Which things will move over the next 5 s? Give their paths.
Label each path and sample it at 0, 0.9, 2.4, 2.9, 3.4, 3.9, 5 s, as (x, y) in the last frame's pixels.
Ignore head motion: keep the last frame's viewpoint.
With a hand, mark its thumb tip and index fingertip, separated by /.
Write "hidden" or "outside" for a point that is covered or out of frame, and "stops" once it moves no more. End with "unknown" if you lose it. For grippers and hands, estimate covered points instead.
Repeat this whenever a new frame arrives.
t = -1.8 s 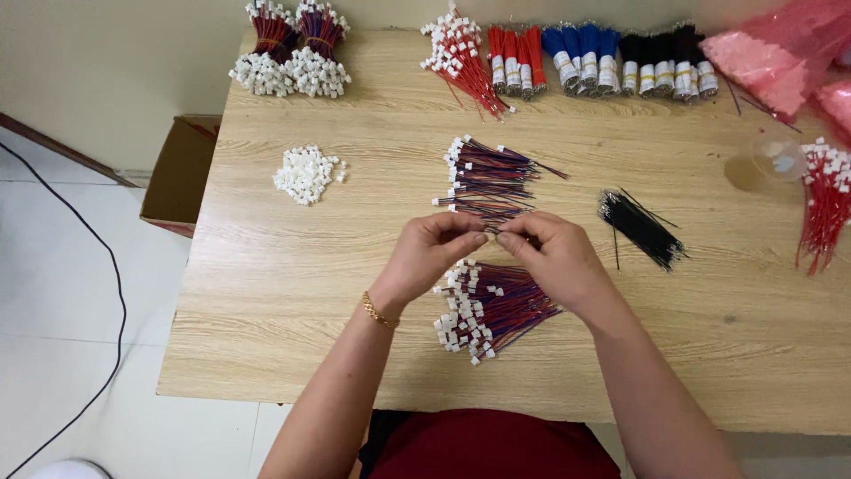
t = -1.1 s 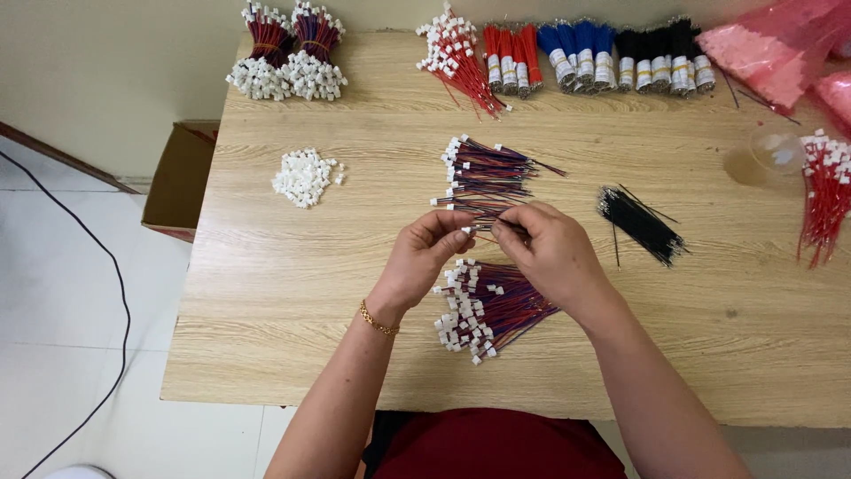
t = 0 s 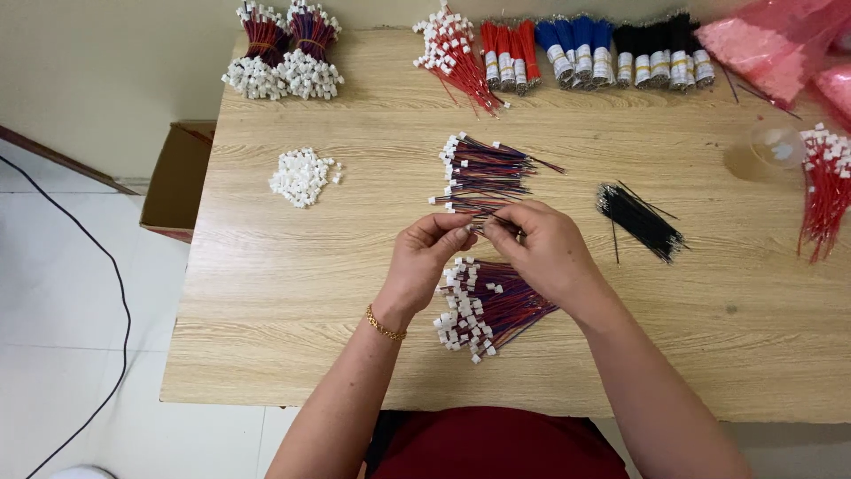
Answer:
red and blue wires with white connector: hidden hidden (490, 259) (484, 238) stops
left hand: (466, 229)/(469, 217) (478, 237)/(480, 223) (461, 261)/(472, 253) (474, 237)/(477, 229) (469, 236)/(473, 230) (458, 232)/(466, 225) (461, 233)/(467, 225)

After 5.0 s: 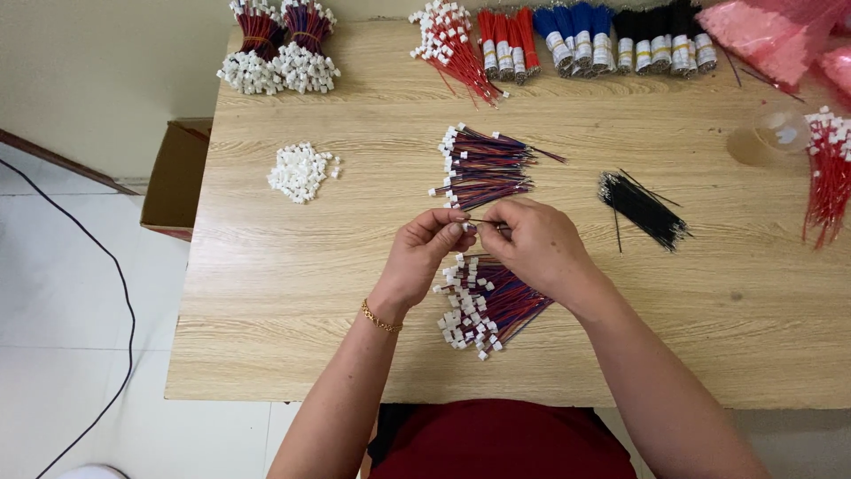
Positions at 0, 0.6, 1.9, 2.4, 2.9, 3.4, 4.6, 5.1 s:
red and blue wires with white connector: hidden hidden (488, 255) (487, 252) (475, 226) (474, 228) (482, 227) (489, 212)
left hand: (461, 225)/(467, 217) (458, 227)/(467, 218) (465, 261)/(464, 255) (460, 256)/(466, 247) (455, 229)/(462, 214) (453, 229)/(461, 216) (472, 226)/(476, 213) (456, 210)/(456, 184)
right hand: (480, 227)/(484, 223) (480, 229)/(484, 228) (498, 204)/(494, 194) (496, 222)/(491, 216) (481, 227)/(482, 225) (481, 227)/(483, 229) (481, 225)/(485, 225) (612, 204)/(648, 180)

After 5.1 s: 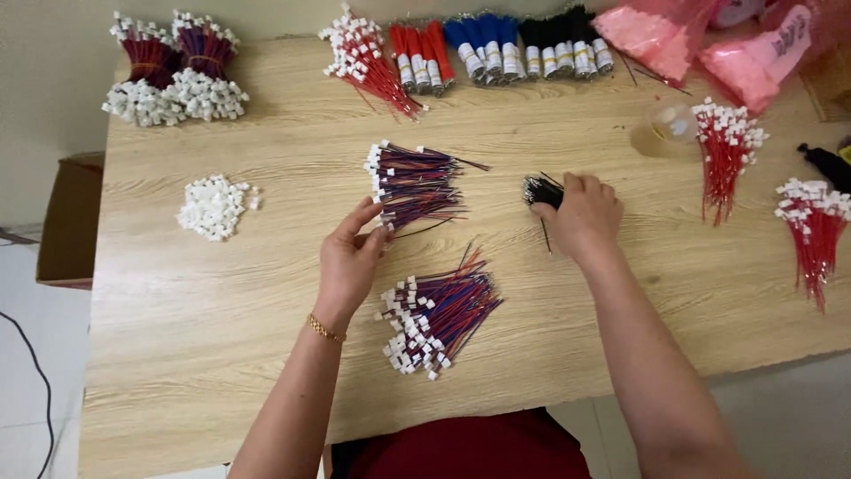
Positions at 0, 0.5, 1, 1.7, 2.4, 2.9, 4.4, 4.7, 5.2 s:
small bunch of black wires: (545, 194) (546, 195) (600, 157) (432, 235) (449, 238) (409, 224) (430, 240) stops
red and blue wires with white connector: (420, 229) (420, 230) (419, 231) (401, 240) (411, 232) hidden hidden hidden hidden
red and blue wires with white connector: hidden hidden hidden hidden (433, 272) (423, 266) (407, 249) stops
left hand: (386, 232)/(382, 205) (385, 250)/(385, 227) (389, 248)/(391, 228) (383, 215)/(406, 190) (414, 277)/(409, 274) (403, 283)/(403, 266) (384, 250)/(387, 229) stops
right hand: (537, 206)/(567, 179) (551, 195)/(561, 190) (601, 165)/(595, 162) (431, 235)/(419, 224) (440, 242)/(440, 251) (401, 236)/(409, 239) (405, 252)/(414, 242) (408, 249)/(415, 240) (411, 251)/(419, 246)

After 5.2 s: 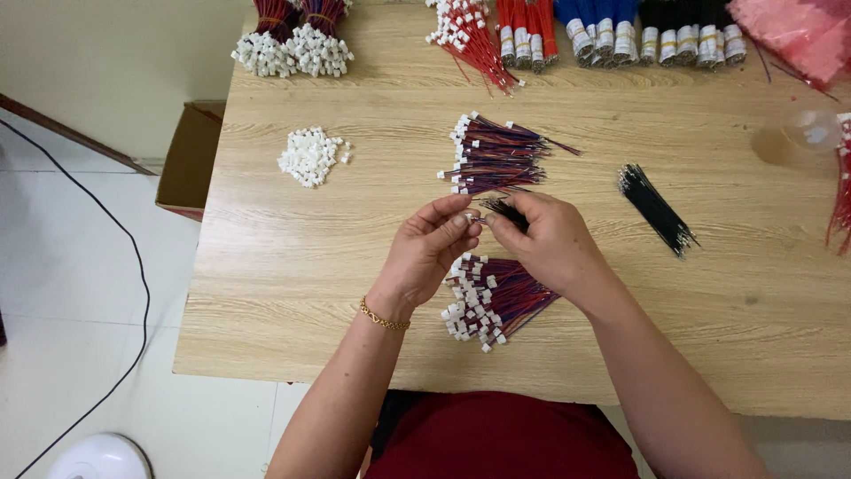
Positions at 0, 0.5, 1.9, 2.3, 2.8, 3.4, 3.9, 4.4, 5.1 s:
small bunch of black wires: (509, 213) (510, 211) (534, 212) (528, 222) (522, 224) (521, 222) (485, 197) (510, 208) (518, 210)
red and blue wires with white connector: (484, 220) (485, 219) (488, 227) (488, 227) (488, 227) (488, 227) (483, 202) hidden hidden
red and blue wires with white connector: hidden hidden hidden hidden hidden hidden (504, 255) (491, 217) (487, 218)
left hand: (463, 219)/(467, 200) (462, 220)/(466, 202) (502, 291)/(495, 273) (477, 254)/(481, 247) (472, 264)/(472, 259) (491, 267)/(486, 260) (490, 256)/(491, 252) (482, 214)/(482, 202) (474, 214)/(480, 210)
right hand: (491, 220)/(498, 218) (487, 213)/(502, 213) (522, 213)/(522, 210) (513, 225)/(513, 219) (509, 224)/(507, 223) (514, 224)/(511, 218) (470, 215)/(477, 207) (497, 213)/(496, 214) (491, 217)/(495, 213)

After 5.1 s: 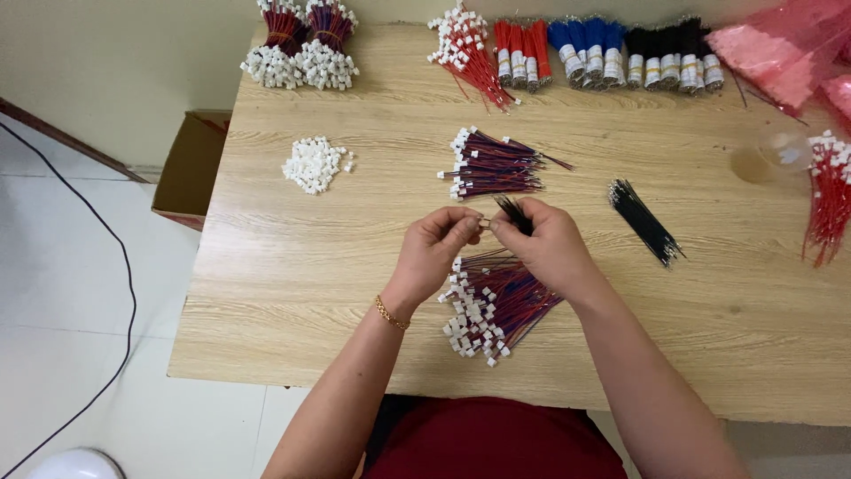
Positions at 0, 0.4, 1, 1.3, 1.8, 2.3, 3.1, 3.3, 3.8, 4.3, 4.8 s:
small bunch of black wires: (517, 218) (511, 220) (509, 217) (502, 219) (576, 174) (511, 230) (512, 227) (512, 222) (502, 220) (496, 217) (495, 219)
red and blue wires with white connector: (488, 225) (484, 225) (485, 225) (482, 225) (492, 220) (478, 216) (487, 206) (486, 206) (481, 209) stops
red and blue wires with white connector: hidden hidden hidden hidden (488, 242) (477, 242) (484, 230) (482, 226) (476, 224) stops
left hand: (475, 221)/(481, 218) (463, 212)/(475, 210) (463, 214)/(474, 213) (471, 217)/(479, 213) (462, 200)/(460, 182) (455, 249)/(455, 238) (472, 228)/(474, 220) (464, 225)/(471, 218) (456, 225)/(461, 215) stops
right hand: (492, 224)/(496, 220) (486, 227)/(493, 223) (488, 224)/(497, 221) (483, 226)/(490, 224) (558, 176)/(545, 180) (493, 233)/(494, 237) (488, 237)/(490, 228) (491, 227)/(495, 222) (483, 220)/(488, 218) (479, 223)/(484, 216) (476, 222)/(481, 217)

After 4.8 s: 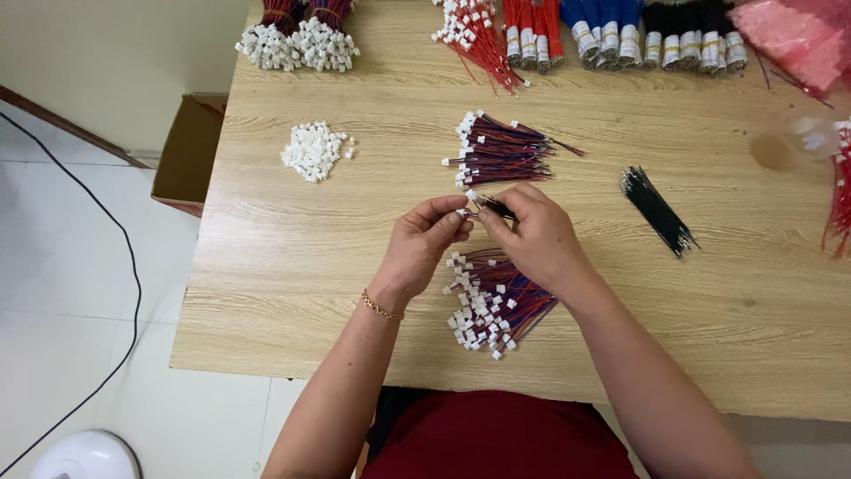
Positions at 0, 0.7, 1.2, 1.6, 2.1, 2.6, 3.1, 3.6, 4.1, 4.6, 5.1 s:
small bunch of black wires: (501, 209) (498, 212) (551, 165) (568, 166) (507, 184) (537, 152) (520, 238) (546, 243) (530, 220) (523, 216) (525, 210)
red and blue wires with white connector: (488, 202) (488, 204) (501, 195) (502, 179) (498, 171) hidden hidden hidden hidden hidden hidden
red and blue wires with white connector: (479, 217) (479, 218) (492, 184) hidden hidden hidden hidden hidden hidden hidden hidden
red and blue wires with white connector: hidden hidden hidden hidden hidden (495, 252) (488, 255) (498, 252) (501, 226) (495, 220) (494, 218)
left hand: (457, 216)/(462, 201) (460, 217)/(465, 204) (456, 189)/(460, 177) (457, 213)/(458, 189) (470, 253)/(465, 242) (460, 267)/(461, 250) (460, 263)/(461, 256) (472, 238)/(480, 229) (486, 218)/(490, 212) (481, 215)/(484, 210) (474, 214)/(480, 200)
right hand: (481, 213)/(487, 207) (478, 213)/(489, 212) (538, 159)/(524, 160) (563, 170)/(551, 170) (485, 202)/(513, 185) (534, 160)/(541, 157) (517, 242)/(516, 240) (535, 244)/(535, 242) (505, 224)/(507, 219) (497, 212)/(497, 215) (501, 215)/(504, 214)

